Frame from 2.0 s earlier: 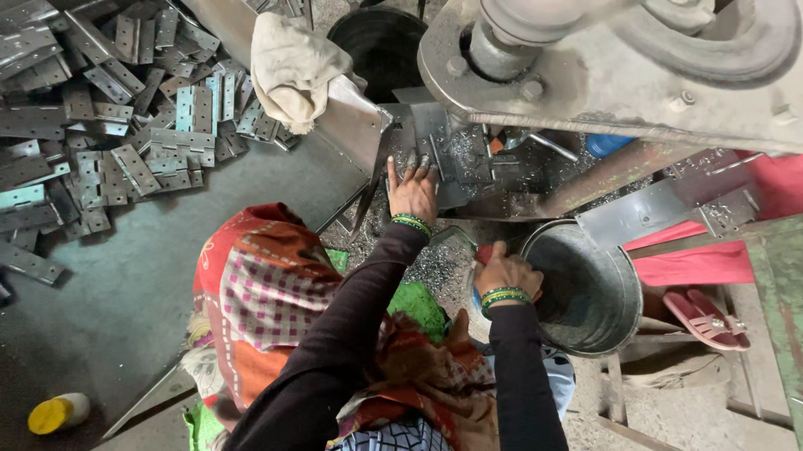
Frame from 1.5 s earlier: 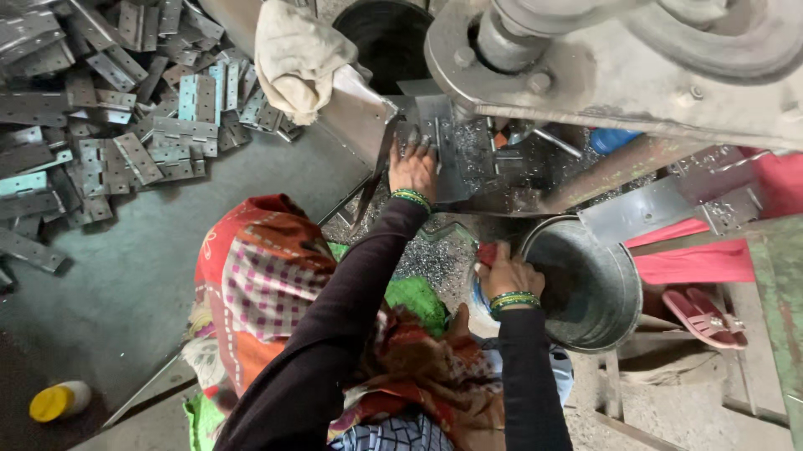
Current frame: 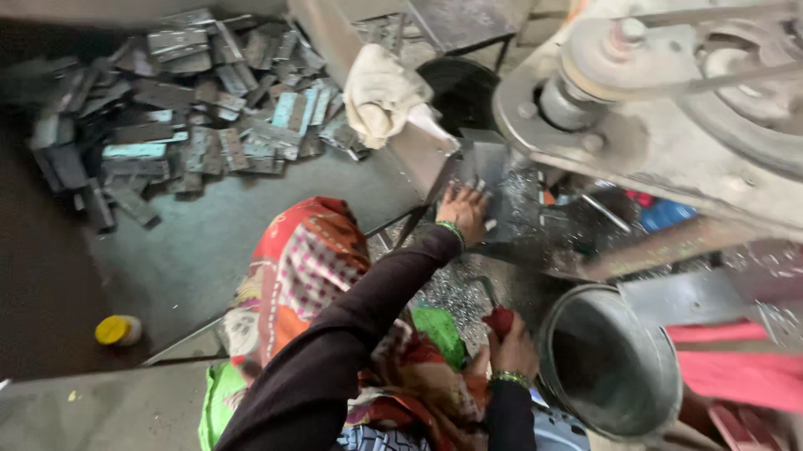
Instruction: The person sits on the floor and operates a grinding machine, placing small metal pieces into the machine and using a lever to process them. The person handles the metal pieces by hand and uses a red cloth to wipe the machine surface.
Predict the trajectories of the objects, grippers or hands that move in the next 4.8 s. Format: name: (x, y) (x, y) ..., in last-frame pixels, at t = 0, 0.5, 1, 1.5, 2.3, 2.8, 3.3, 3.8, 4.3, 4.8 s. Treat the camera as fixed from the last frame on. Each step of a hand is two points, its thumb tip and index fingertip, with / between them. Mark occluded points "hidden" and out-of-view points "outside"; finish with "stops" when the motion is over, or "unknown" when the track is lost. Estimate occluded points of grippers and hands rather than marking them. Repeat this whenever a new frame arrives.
steel hinge with screw holes: hidden hidden (330, 111) (363, 189) (354, 160) (355, 162) (367, 183) (451, 199) (490, 221) (487, 207)
left hand: (497, 221)/(491, 187) (345, 131)/(337, 118) (347, 127)/(346, 120) (365, 182)/(362, 175) (372, 171)/(371, 156) (383, 186)/(371, 163) (377, 197)/(371, 182) (440, 205)/(455, 190) (475, 232)/(481, 211) (478, 232)/(482, 206)

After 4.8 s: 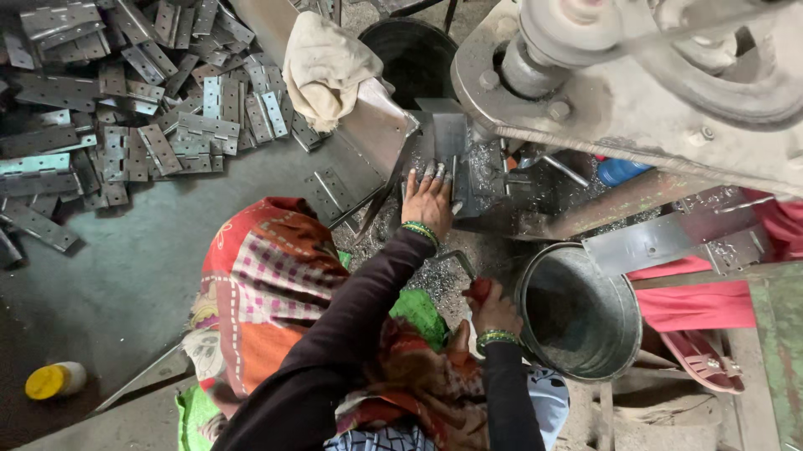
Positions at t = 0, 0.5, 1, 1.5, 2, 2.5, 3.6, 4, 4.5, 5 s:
bent metal lever with red cloth-wrapped handle: (478, 291) (473, 293) (479, 289) (488, 278) (488, 279) (483, 288) (472, 291) (481, 285) stops
steel hinge with screw holes: (450, 179) (450, 179) (451, 168) (450, 155) (451, 147) (448, 144) (445, 184) (445, 176) (448, 167) (448, 159)
left hand: (445, 207)/(445, 179) (448, 202)/(445, 180) (448, 187)/(448, 163) (446, 171)/(448, 145) (444, 163)/(447, 144) (460, 168)/(446, 139) (458, 218)/(457, 187) (458, 203)/(446, 167) (452, 188)/(445, 161) (439, 183)/(444, 158)
right hand: (467, 299)/(495, 281) (464, 301)/(494, 276) (468, 298)/(495, 283) (481, 298)/(504, 277) (493, 298)/(507, 279) (486, 311)/(499, 274) (475, 302)/(487, 280) (478, 302)/(500, 278) (483, 302)/(504, 276) (486, 302)/(503, 279)

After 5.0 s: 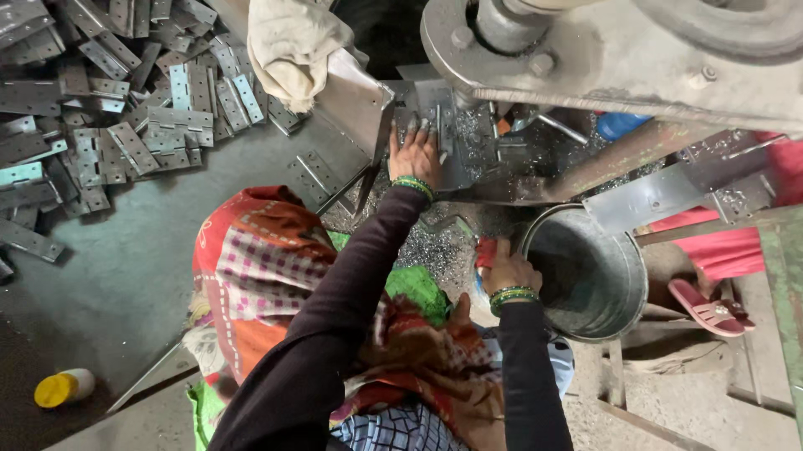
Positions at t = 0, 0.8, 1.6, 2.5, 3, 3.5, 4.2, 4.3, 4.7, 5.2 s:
bent metal lever with red cloth-wrapped handle: (486, 252) (473, 265) (470, 264) (472, 258) (473, 259) stops
steel hinge with screw holes: (435, 128) (431, 115) (431, 102) hidden hidden hidden hidden hidden hidden hidden
steel hinge with screw holes: (312, 174) (312, 174) (312, 174) (327, 162) (311, 169) (303, 154) (430, 157) (441, 161) (437, 165) (437, 146)
left hand: (428, 154)/(431, 127) (428, 131)/(430, 112) (427, 147)/(429, 127) (338, 166)/(340, 153) (335, 178)/(310, 156) (328, 161)/(303, 133) (396, 165)/(396, 163) (419, 174)/(415, 171) (436, 200)/(418, 170) (442, 178)/(431, 146)
right hand: (487, 271)/(503, 246) (469, 283)/(491, 257) (467, 280)/(484, 260) (463, 273)/(488, 246) (465, 275)/(488, 246) (465, 279)/(489, 251) stops

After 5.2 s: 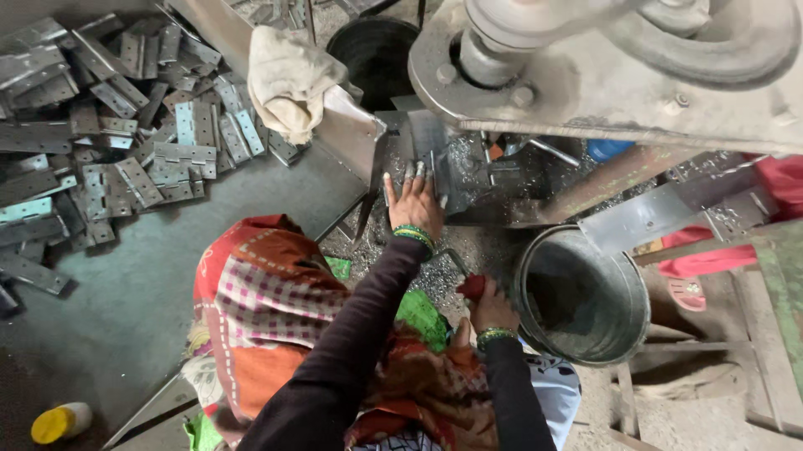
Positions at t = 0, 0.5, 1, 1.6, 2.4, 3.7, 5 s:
bent metal lever with red cloth-wrapped handle: (473, 287) (476, 283) (479, 279) (476, 283) (471, 289) (479, 278) (486, 271)
steel hinge with screw holes: (432, 173) (430, 163) (431, 162) (429, 149) (424, 138) (425, 185) (430, 164)
left hand: (438, 203)/(426, 173) (430, 192)/(426, 165) (428, 193)/(426, 167) (424, 173)/(426, 145) (434, 163)/(428, 134) (436, 205)/(425, 175) (426, 188)/(427, 166)
right hand: (464, 301)/(489, 276) (467, 294)/(493, 277) (471, 290)/(495, 277) (471, 295)/(494, 275) (474, 305)/(486, 279) (470, 298)/(496, 273) (482, 290)/(502, 269)

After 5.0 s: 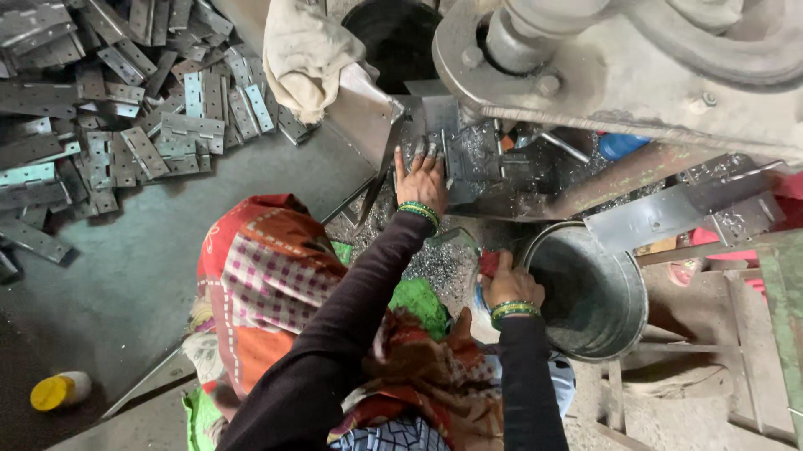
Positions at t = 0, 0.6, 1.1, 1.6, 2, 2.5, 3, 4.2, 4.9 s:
bent metal lever with red cloth-wrapped handle: (489, 263) (489, 264) (488, 267) (478, 274) (475, 277) (483, 270) (485, 268) (478, 276) (472, 275)
steel hinge with screw holes: (440, 152) (440, 136) (439, 130) (441, 122) (440, 122) (439, 124) (431, 111) hidden hidden
shiny steel hinge with screw holes: (252, 110) (252, 110) (252, 110) (252, 110) (252, 110) (252, 110) (252, 110) (250, 100) (314, 171)
left hand: (435, 176)/(437, 153) (435, 159)/(439, 132) (435, 152)/(440, 129) (436, 149)/(440, 128) (435, 145)/(439, 127) (439, 155)/(439, 135) (448, 169)/(443, 138) (256, 92)/(246, 102) (311, 162)/(288, 152)
right hand: (484, 281)/(505, 262) (486, 284)/(507, 258) (488, 285)/(506, 262) (470, 287)/(495, 262) (464, 287)/(492, 270) (478, 280)/(501, 265) (482, 285)/(501, 257) (470, 292)/(492, 266) (465, 293)/(488, 266)

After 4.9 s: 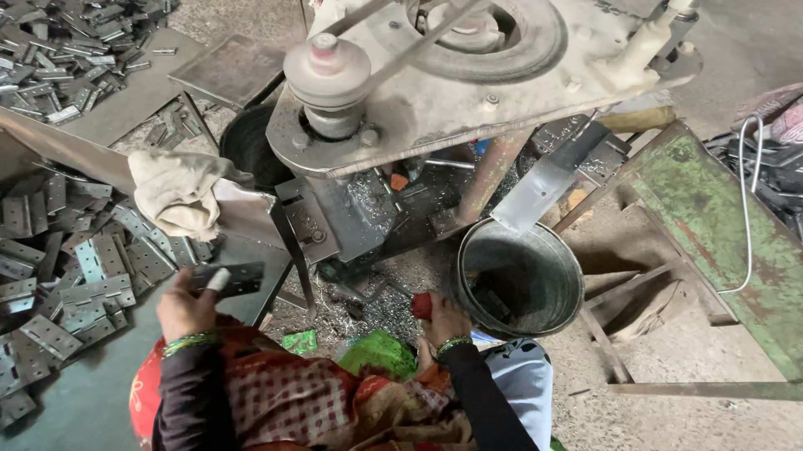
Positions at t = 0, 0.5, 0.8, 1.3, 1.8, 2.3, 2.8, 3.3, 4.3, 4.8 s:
bent metal lever with red cloth-wrapped handle: (422, 306) (424, 307) (424, 306) (424, 302) (427, 293) (422, 279) (424, 282) (427, 302) (423, 308) (429, 295)
shiny steel hinge with screw holes: (228, 279) (248, 276) (261, 266) (351, 235) (347, 220) (350, 221) (347, 222) (344, 221) (342, 210) (337, 200)
left hand: (223, 272)/(200, 273) (246, 274)/(234, 264) (257, 261)/(249, 257) (370, 261)/(358, 230) (355, 239)/(343, 220) (352, 243)/(344, 227) (351, 245)/(340, 223) (351, 248)/(343, 221) (344, 228)/(337, 210) (338, 218)/(334, 200)
right hand: (423, 324)/(431, 290) (424, 325)/(434, 292) (423, 322)/(433, 291) (421, 319)/(433, 287) (423, 309)/(437, 283) (424, 298)/(439, 276) (428, 300)/(439, 274) (430, 313)/(438, 287) (435, 319)/(436, 289) (440, 312)/(441, 284)

